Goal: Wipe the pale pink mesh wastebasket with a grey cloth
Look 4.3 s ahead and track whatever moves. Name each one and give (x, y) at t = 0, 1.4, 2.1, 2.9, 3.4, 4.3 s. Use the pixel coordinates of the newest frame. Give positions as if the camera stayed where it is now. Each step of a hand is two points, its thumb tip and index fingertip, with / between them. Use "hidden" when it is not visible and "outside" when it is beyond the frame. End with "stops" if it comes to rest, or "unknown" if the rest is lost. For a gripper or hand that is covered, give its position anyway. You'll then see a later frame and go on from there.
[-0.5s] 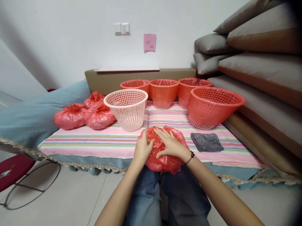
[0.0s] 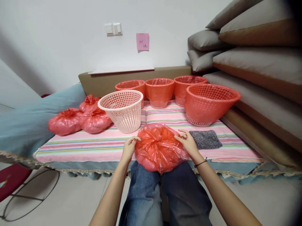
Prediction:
filled red plastic bag: (159, 148) (161, 146) (155, 150) (156, 149) (157, 153) (137, 151)
left hand: (138, 139)/(140, 141) (158, 140)/(160, 135) (144, 159)/(141, 138) (161, 134)/(163, 131) (162, 139)/(161, 132) (117, 156)/(122, 153)
right hand: (175, 136)/(177, 131) (162, 146)/(161, 132) (162, 157)/(167, 133) (154, 167)/(160, 147) (164, 143)/(165, 136) (157, 144)/(160, 135)

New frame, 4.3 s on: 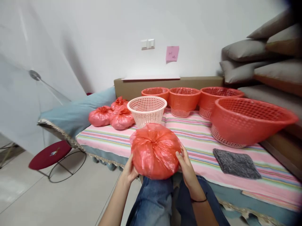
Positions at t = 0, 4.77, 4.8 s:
filled red plastic bag: (155, 152) (112, 103) (112, 103)
pale pink mesh wastebasket: (148, 111) (180, 132) (179, 132)
left hand: (137, 152)/(141, 151) (168, 150)/(163, 140) (168, 151)/(163, 140)
right hand: (177, 151)/(180, 142) (271, 184)/(263, 179) (271, 184)/(263, 179)

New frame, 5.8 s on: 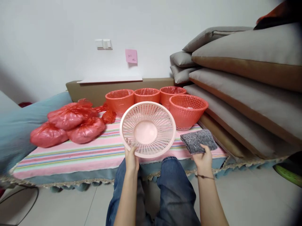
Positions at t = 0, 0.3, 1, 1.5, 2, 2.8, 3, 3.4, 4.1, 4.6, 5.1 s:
pale pink mesh wastebasket: (148, 130) (152, 139) (148, 146) (153, 153) (151, 152) (152, 152) (155, 155) (152, 152) (155, 155) (152, 153) (156, 156)
grey cloth: (199, 141) (191, 155) (171, 139) (156, 128) (177, 129) (167, 124) (150, 134) (172, 129) (153, 134) (178, 134) (153, 135)
left hand: (138, 145)/(130, 135) (138, 155)/(129, 146) (137, 164)/(123, 152) (139, 165)/(133, 153) (139, 167)/(135, 155) (139, 166)/(134, 153) (138, 166)/(133, 153) (137, 165)/(132, 154) (136, 166)/(133, 153) (134, 166)/(130, 154) (137, 166)/(134, 152)
right hand: (199, 143)/(199, 139) (190, 156)/(190, 151) unknown

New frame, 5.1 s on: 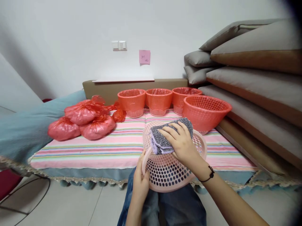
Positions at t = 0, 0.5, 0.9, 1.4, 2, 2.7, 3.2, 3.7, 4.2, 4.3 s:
pale pink mesh wastebasket: (171, 159) (167, 155) (163, 156) (161, 160) (155, 142) (172, 141) (171, 146) (164, 138) (168, 147) (167, 144)
grey cloth: (170, 135) (203, 144) (200, 154) (161, 125) (183, 139) (185, 114) (174, 115) (188, 118) (169, 113) (169, 112)
left hand: (149, 168)/(146, 152) (145, 166)/(142, 152) (141, 164)/(136, 156) (149, 135)/(150, 132) (133, 127)/(133, 131) (153, 123)/(154, 116) (153, 125)/(158, 122) (141, 126)/(143, 124) (150, 123)/(153, 118) (152, 120)/(152, 120)
right hand: (172, 143)/(157, 131) (197, 144)/(201, 137) (195, 151)/(200, 144) (165, 127)/(156, 117) (180, 138)/(182, 133) (189, 117)/(186, 108) (175, 118)/(169, 109) (186, 120)/(188, 112) (176, 115)/(168, 107) (173, 114)/(167, 106)

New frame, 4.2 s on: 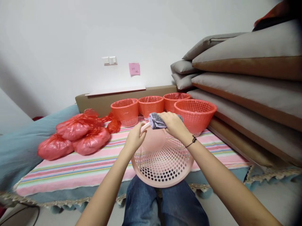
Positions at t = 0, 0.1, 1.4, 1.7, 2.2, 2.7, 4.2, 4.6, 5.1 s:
pale pink mesh wastebasket: (162, 154) (160, 151) (154, 149) (153, 142) (156, 142) (158, 152) (156, 138) (157, 135) (159, 143)
grey cloth: (159, 121) (159, 119) (170, 122) (177, 128) (184, 156) (166, 118) (180, 156) (164, 164) (179, 124)
left hand: (143, 132)/(145, 127) (144, 129)/(145, 129) (145, 122)/(145, 122) (143, 118)/(144, 119) (147, 117)/(147, 118) (152, 121)/(152, 120) (141, 118)/(141, 117) (141, 117)/(142, 116) (151, 118)/(151, 117)
right hand: (166, 122)/(158, 115) (163, 121)/(157, 114) (175, 127)/(171, 118) (176, 129)/(178, 121) (180, 149)/(188, 144) (165, 124)/(160, 110) (183, 171)/(172, 151) (167, 178)/(152, 161) (181, 133)/(180, 118)

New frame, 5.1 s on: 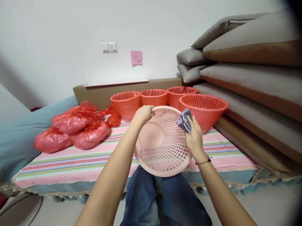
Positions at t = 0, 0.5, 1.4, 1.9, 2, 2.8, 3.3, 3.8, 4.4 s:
pale pink mesh wastebasket: (162, 141) (162, 140) (157, 133) (159, 130) (159, 130) (162, 133) (159, 130) (145, 140) (157, 133)
grey cloth: (185, 121) (182, 119) (181, 162) (161, 166) (151, 164) (157, 165) (158, 157) (170, 161) (180, 158)
left hand: (154, 113)/(154, 112) (154, 112)/(153, 111) (142, 113)/(142, 112) (138, 112)/(138, 112) (139, 113)/(139, 112) (143, 113)/(144, 113) (136, 118)/(135, 117) (126, 120)/(125, 119) (131, 122)/(134, 114)
right hand: (187, 132)/(187, 115) (184, 130)/(180, 112) (184, 178)/(171, 157) (158, 182)/(148, 157) (150, 182)/(137, 157) (150, 176)/(143, 154) (153, 158)/(148, 144) (166, 169)/(154, 166) (179, 168)/(163, 156)

